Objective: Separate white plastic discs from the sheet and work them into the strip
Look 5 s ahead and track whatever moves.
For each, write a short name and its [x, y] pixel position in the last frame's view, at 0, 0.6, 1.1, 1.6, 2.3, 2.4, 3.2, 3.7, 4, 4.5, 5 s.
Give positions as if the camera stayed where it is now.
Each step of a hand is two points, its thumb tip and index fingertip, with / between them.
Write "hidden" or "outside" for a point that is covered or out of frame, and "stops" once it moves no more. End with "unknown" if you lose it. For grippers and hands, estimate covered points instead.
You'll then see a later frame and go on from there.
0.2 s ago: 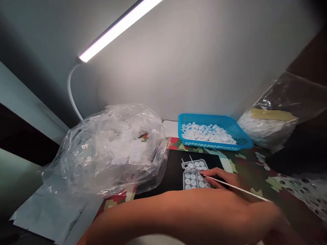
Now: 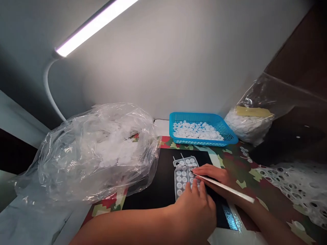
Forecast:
thin white stick tool: [224, 186] [228, 187] [219, 190] [236, 187] [227, 196] [227, 194] [224, 187] [235, 190] [239, 172] [222, 192] [217, 192]
left hand: [209, 244]/[207, 194] outside/[201, 188] outside/[203, 188] outside/[199, 187] outside/[204, 187] outside/[203, 187] outside/[204, 188] [206, 244]/[206, 190] [202, 244]/[205, 190] [201, 243]/[197, 192] [204, 244]/[196, 189]
right hand: [201, 178]/[194, 175] [201, 178]/[195, 176] [202, 171]/[193, 167] [208, 177]/[204, 177] [208, 173]/[197, 169] [207, 172]/[198, 169] [203, 169]/[198, 169] [206, 181]/[205, 182] [211, 170]/[210, 171] [203, 190]/[191, 178] [196, 186]/[186, 176]

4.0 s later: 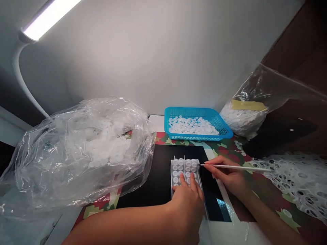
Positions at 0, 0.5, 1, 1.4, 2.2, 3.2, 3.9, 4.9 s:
thin white stick tool: [234, 167] [217, 187] [212, 187] [209, 186] [205, 200] [221, 185] [214, 195] [227, 184]
left hand: [197, 239]/[200, 186] [196, 237]/[193, 187] [199, 239]/[191, 184] [184, 225]/[186, 187] unknown
right hand: [206, 166]/[206, 167] [198, 186]/[187, 174] [191, 183]/[182, 173] [189, 180]/[181, 174] [190, 187]/[178, 177] [198, 181]/[190, 177] [195, 183]/[184, 179] [204, 178]/[196, 175]

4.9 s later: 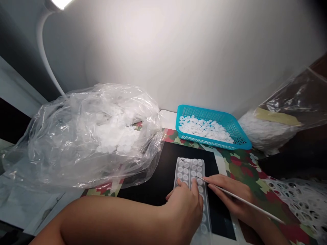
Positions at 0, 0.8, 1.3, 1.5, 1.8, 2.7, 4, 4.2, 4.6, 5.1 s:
thin white stick tool: [242, 200] [233, 217] [243, 199] [247, 199] [247, 203] [236, 202] [237, 218] [235, 214] [240, 211] [239, 217]
left hand: [191, 239]/[200, 194] [190, 239]/[202, 189] [190, 242]/[203, 191] [188, 244]/[201, 191] [191, 244]/[204, 192] [187, 242]/[207, 195] [186, 228]/[204, 204] [187, 227]/[205, 206] [200, 222]/[204, 203] [198, 217]/[201, 195]
right hand: [214, 187]/[205, 182] [214, 189]/[200, 180] [217, 185]/[207, 181] [220, 187]/[211, 183] [219, 189]/[208, 183] [215, 183]/[207, 174] [219, 191]/[207, 183] [217, 187]/[206, 179] [214, 190]/[205, 183] [212, 196]/[200, 189]

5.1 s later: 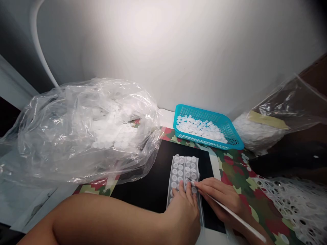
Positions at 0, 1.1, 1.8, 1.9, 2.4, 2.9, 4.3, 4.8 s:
thin white stick tool: [230, 212] [232, 199] [216, 202] [215, 205] [214, 205] [212, 197] [217, 190] [217, 197]
left hand: [191, 212]/[194, 192] [187, 224]/[196, 192] [190, 217]/[195, 193] [190, 216]/[195, 193] [187, 220]/[196, 193] [185, 232]/[196, 193] [192, 209]/[196, 193] [192, 214]/[196, 194]
right hand: [205, 192]/[194, 185] [205, 186]/[198, 180] [198, 191]/[188, 184] [199, 188]/[189, 179] [206, 177]/[196, 175] [208, 178]/[203, 182] [191, 181]/[184, 178] [191, 182]/[184, 180]

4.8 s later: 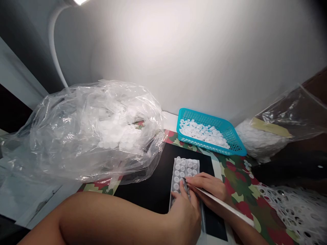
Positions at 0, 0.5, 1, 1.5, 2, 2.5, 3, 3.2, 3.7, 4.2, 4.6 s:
thin white stick tool: [220, 202] [220, 202] [214, 209] [218, 200] [216, 199] [213, 196] [214, 197] [214, 198] [214, 200] [209, 209] [208, 207]
right hand: [194, 187]/[186, 183] [194, 188]/[187, 184] [195, 184]/[187, 174] [192, 185]/[186, 182] [189, 185]/[184, 183] [189, 185]/[184, 183] [189, 185]/[184, 184] [190, 184]/[184, 182] [191, 184]/[183, 182] [188, 186]/[180, 177] [186, 184]/[179, 176]

